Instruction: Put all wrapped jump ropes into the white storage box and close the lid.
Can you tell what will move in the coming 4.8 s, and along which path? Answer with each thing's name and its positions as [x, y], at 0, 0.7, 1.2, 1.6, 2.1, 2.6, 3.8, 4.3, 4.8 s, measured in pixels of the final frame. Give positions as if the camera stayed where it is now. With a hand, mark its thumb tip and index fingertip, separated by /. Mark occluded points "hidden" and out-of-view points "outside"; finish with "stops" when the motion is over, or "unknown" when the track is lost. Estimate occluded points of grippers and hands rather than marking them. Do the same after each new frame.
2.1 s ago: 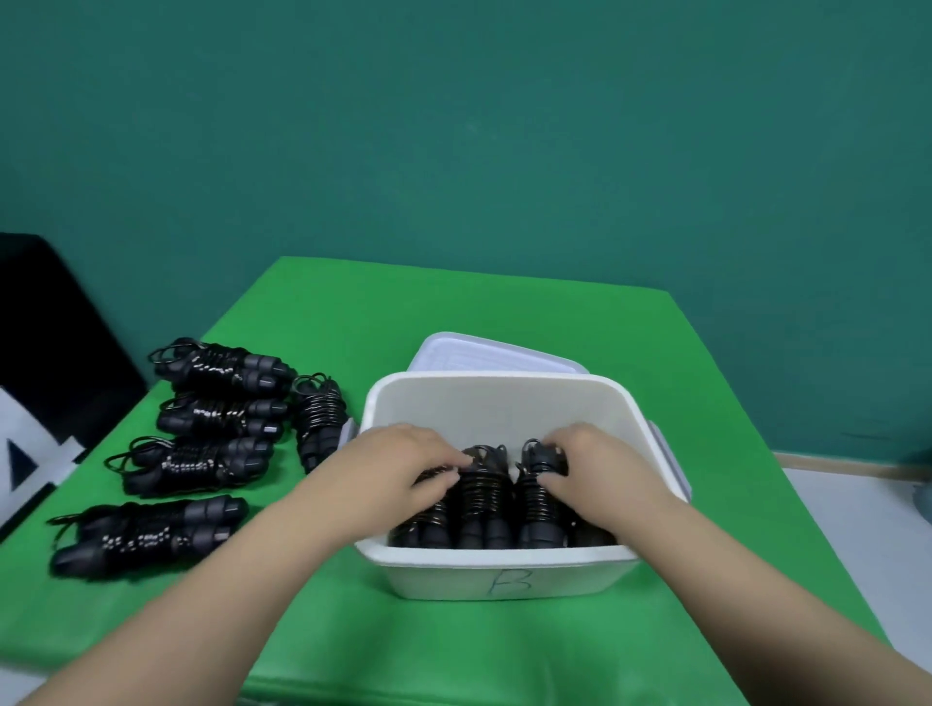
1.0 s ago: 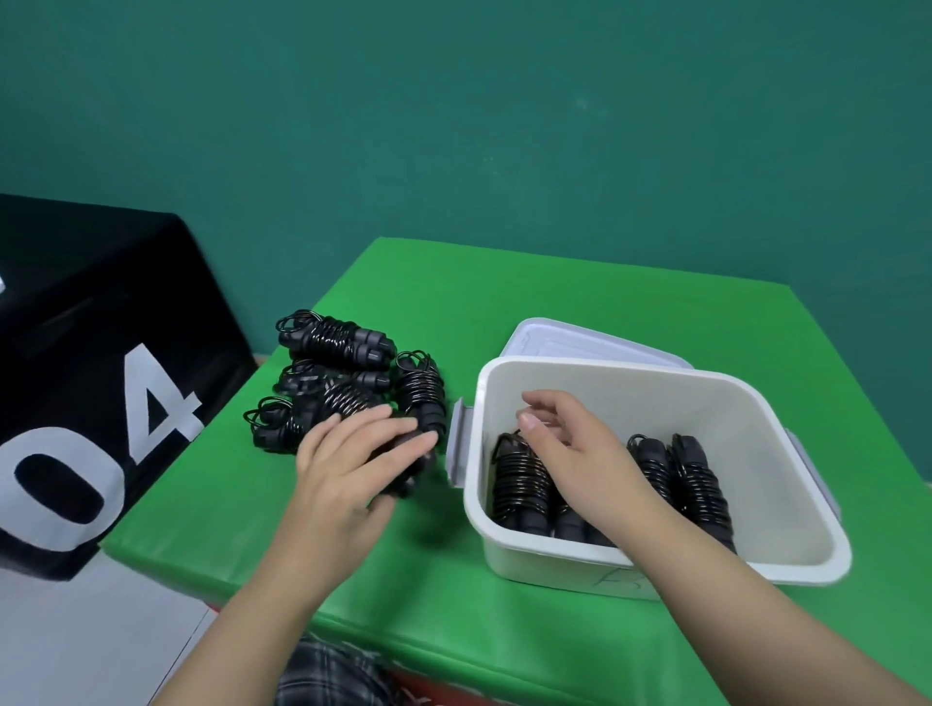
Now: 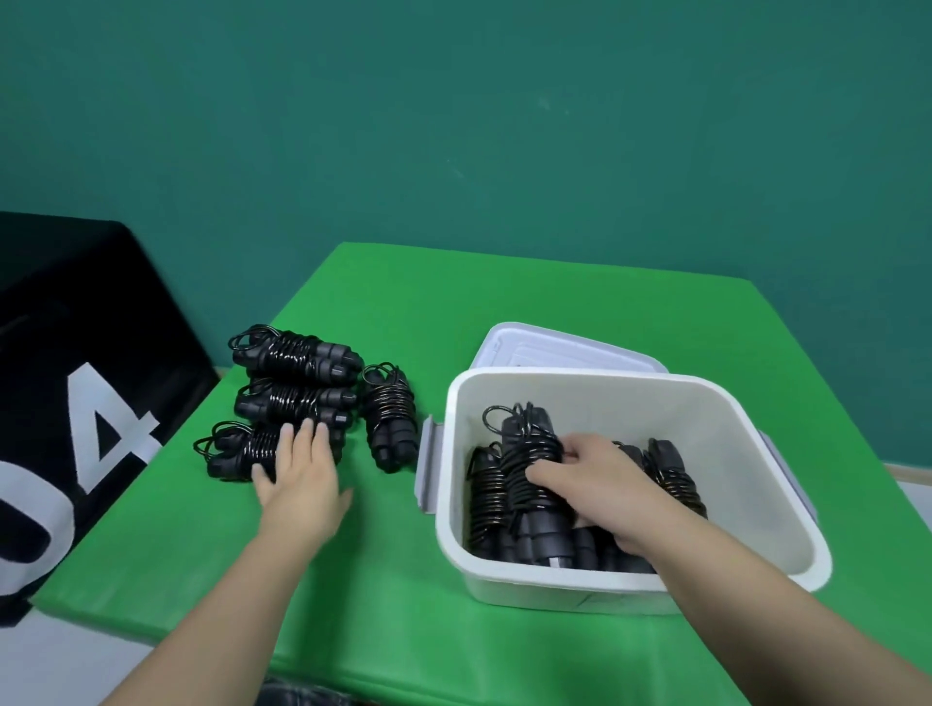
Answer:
black wrapped jump rope: [536, 483] [505, 483] stops
black wrapped jump rope: [259, 451] [418, 383] [589, 460] [640, 453] [576, 478] [560, 485] stops
black wrapped jump rope: [389, 418] [389, 418] [389, 418] [389, 418] [389, 418] [389, 418] [429, 322] [674, 429] [629, 477]
left hand: [349, 476]/[315, 414] [434, 422]/[426, 345] [550, 505]/[543, 449] [563, 517]/[570, 468] [558, 508]/[553, 468] [535, 529]/[537, 457] [441, 371]/[387, 323] [608, 468]/[577, 394] [376, 391]/[340, 346]
right hand: [528, 471]/[529, 480] [549, 409]/[533, 448] [571, 428]/[556, 423] [602, 440]/[613, 410] [546, 463]/[578, 438] [545, 484]/[547, 480] [591, 409]/[583, 408] [640, 408]/[653, 388] [593, 453]/[625, 473]

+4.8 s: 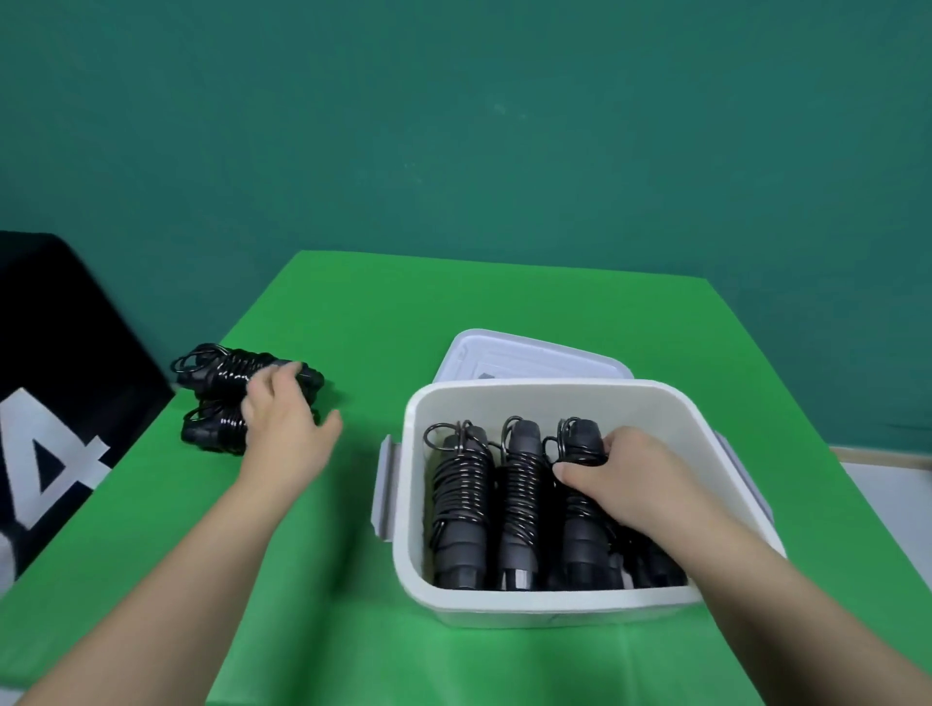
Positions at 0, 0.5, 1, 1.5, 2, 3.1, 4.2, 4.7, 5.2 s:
black wrapped jump rope: [584, 498] [566, 500] [573, 547] stops
black wrapped jump rope: [242, 373] [244, 371] [338, 347] [528, 426] [623, 448] [641, 515] [641, 515] [636, 511] [638, 524]
black wrapped jump rope: [221, 428] [221, 428] [221, 428] [221, 428] [221, 428] [599, 395] [724, 451] [715, 456] [697, 471]
left hand: [332, 410]/[292, 364] [331, 410]/[301, 366] [392, 391]/[378, 367] [570, 534]/[562, 430] [333, 449]/[304, 377] [623, 464]/[616, 459] [670, 576]/[646, 409] [665, 574]/[651, 463] [675, 512]/[646, 433]
right hand: [555, 465]/[587, 482] [564, 491]/[554, 477] [564, 475]/[576, 434] [518, 387]/[494, 393] [625, 432]/[631, 408] [605, 472]/[631, 465] [705, 418]/[698, 450] [682, 438]/[715, 432] [669, 456]/[697, 427]

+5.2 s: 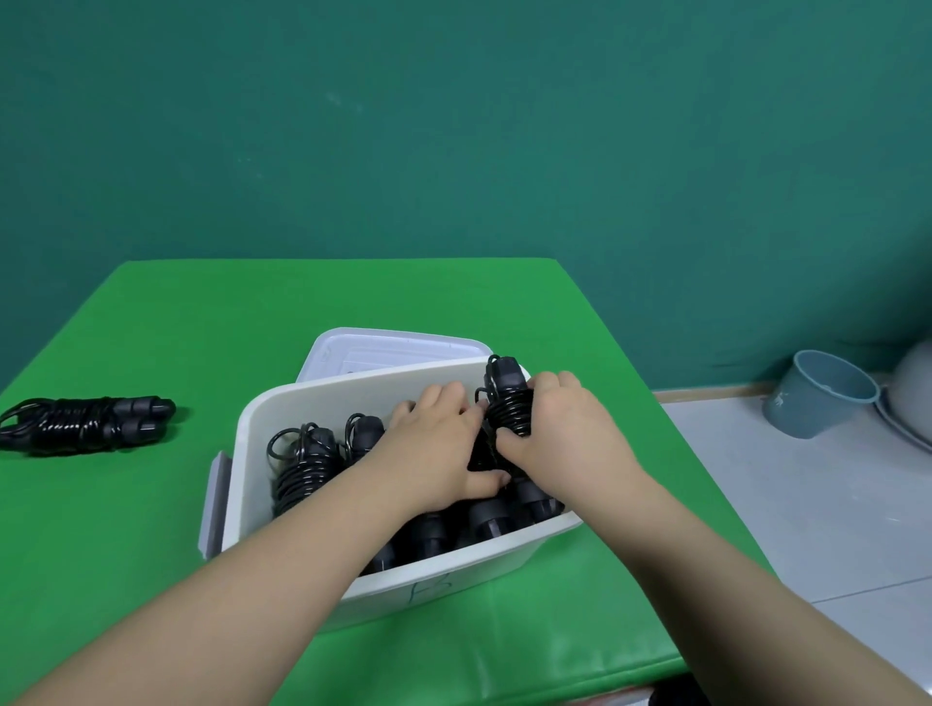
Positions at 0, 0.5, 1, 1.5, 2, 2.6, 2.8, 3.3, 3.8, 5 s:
black wrapped jump rope: [484, 488] [481, 480] [477, 471] [478, 476] [472, 466] [462, 461] stops
black wrapped jump rope: [514, 429] [510, 431] [514, 440] [514, 443] [514, 462] [520, 457] stops
black wrapped jump rope: [87, 424] [87, 424] [87, 424] [87, 424] [87, 424] [87, 424] [87, 424] [87, 424] [81, 420] [331, 488]
left hand: [513, 470]/[489, 404] [508, 469]/[484, 415] [503, 475]/[484, 417] [504, 483]/[480, 431] [497, 481]/[466, 432] [451, 445]/[440, 384] [365, 407]/[377, 382] [140, 455]/[128, 386] [105, 455]/[138, 404] [332, 447]/[332, 389]
right hand: [501, 420]/[525, 390] [492, 423]/[505, 388] [500, 483]/[498, 375] [504, 499]/[500, 384] [485, 443]/[472, 379] [504, 433]/[481, 390] [454, 400]/[441, 359] [324, 414]/[310, 368] [331, 444]/[302, 372] [338, 428]/[333, 439]

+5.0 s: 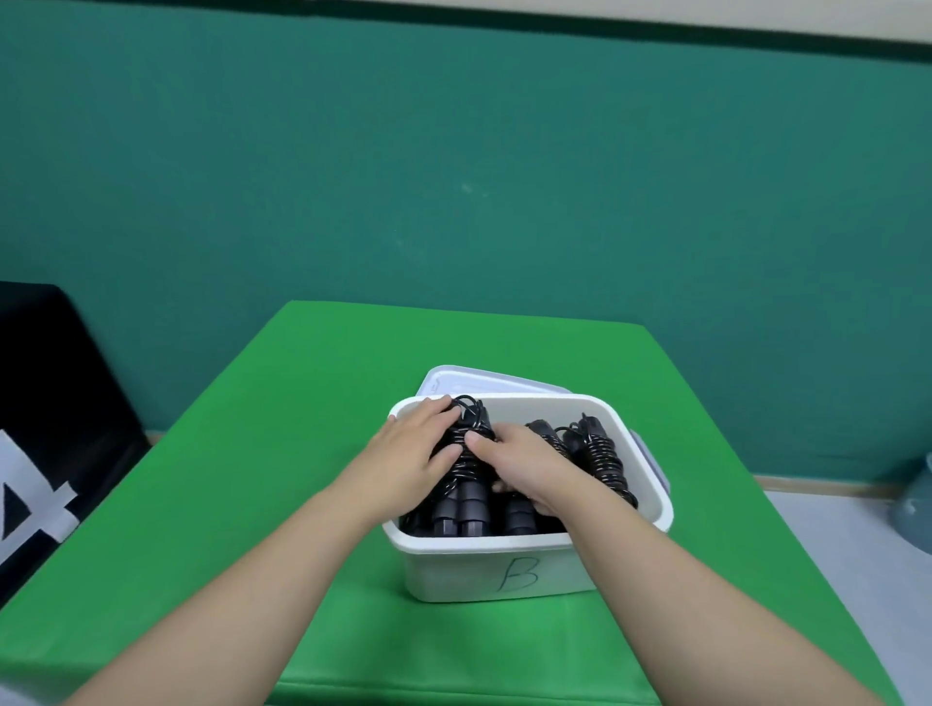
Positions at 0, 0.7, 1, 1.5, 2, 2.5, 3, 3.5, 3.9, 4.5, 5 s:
black wrapped jump rope: [465, 466] [478, 456] [486, 451] [495, 439] [510, 420] [512, 431] [510, 478] [510, 478] [510, 478] hidden hidden
white box lid with gray handle: [489, 383] [489, 383] [489, 383] [492, 397] [493, 402] [523, 353] [492, 374] [501, 428] [516, 430] [507, 461] [511, 470]
left hand: [459, 444]/[459, 402] [494, 463]/[471, 406] [502, 470]/[463, 392] [499, 467]/[465, 388] [507, 465]/[468, 385] [504, 464]/[460, 382] [354, 366]/[340, 336] [390, 420]/[384, 418] [412, 433]/[407, 390] [405, 472]/[408, 429] [407, 478]/[415, 433]
right hand: [464, 430]/[456, 441] [531, 376]/[517, 378] [546, 387]/[542, 404] [571, 406]/[571, 394] [586, 422]/[583, 406] [615, 357]/[609, 345] [621, 389]/[629, 380] [627, 458]/[603, 412] [656, 458]/[626, 420] [611, 436]/[652, 440] [614, 451]/[630, 475]

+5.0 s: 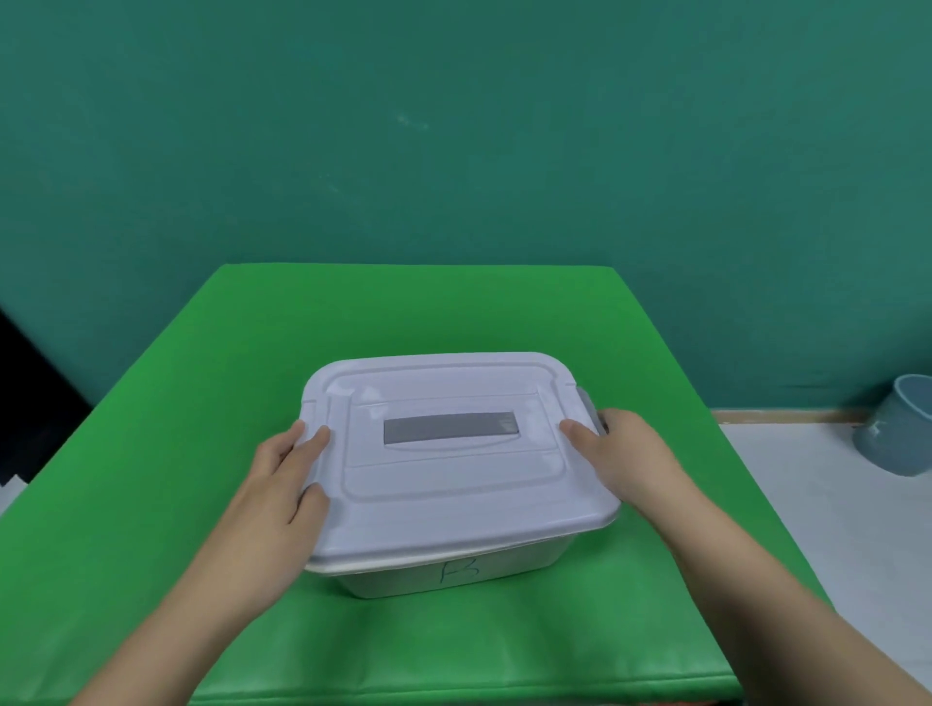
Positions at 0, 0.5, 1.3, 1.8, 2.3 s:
left hand: [317, 475]/[329, 421] [330, 442]/[320, 404] [328, 472]/[337, 456] [328, 477]/[331, 437] [323, 459]/[302, 410]
right hand: [562, 420]/[581, 443] [583, 413]/[575, 389] [315, 440]/[300, 399] [313, 442]/[300, 396] [323, 426]/[345, 361]

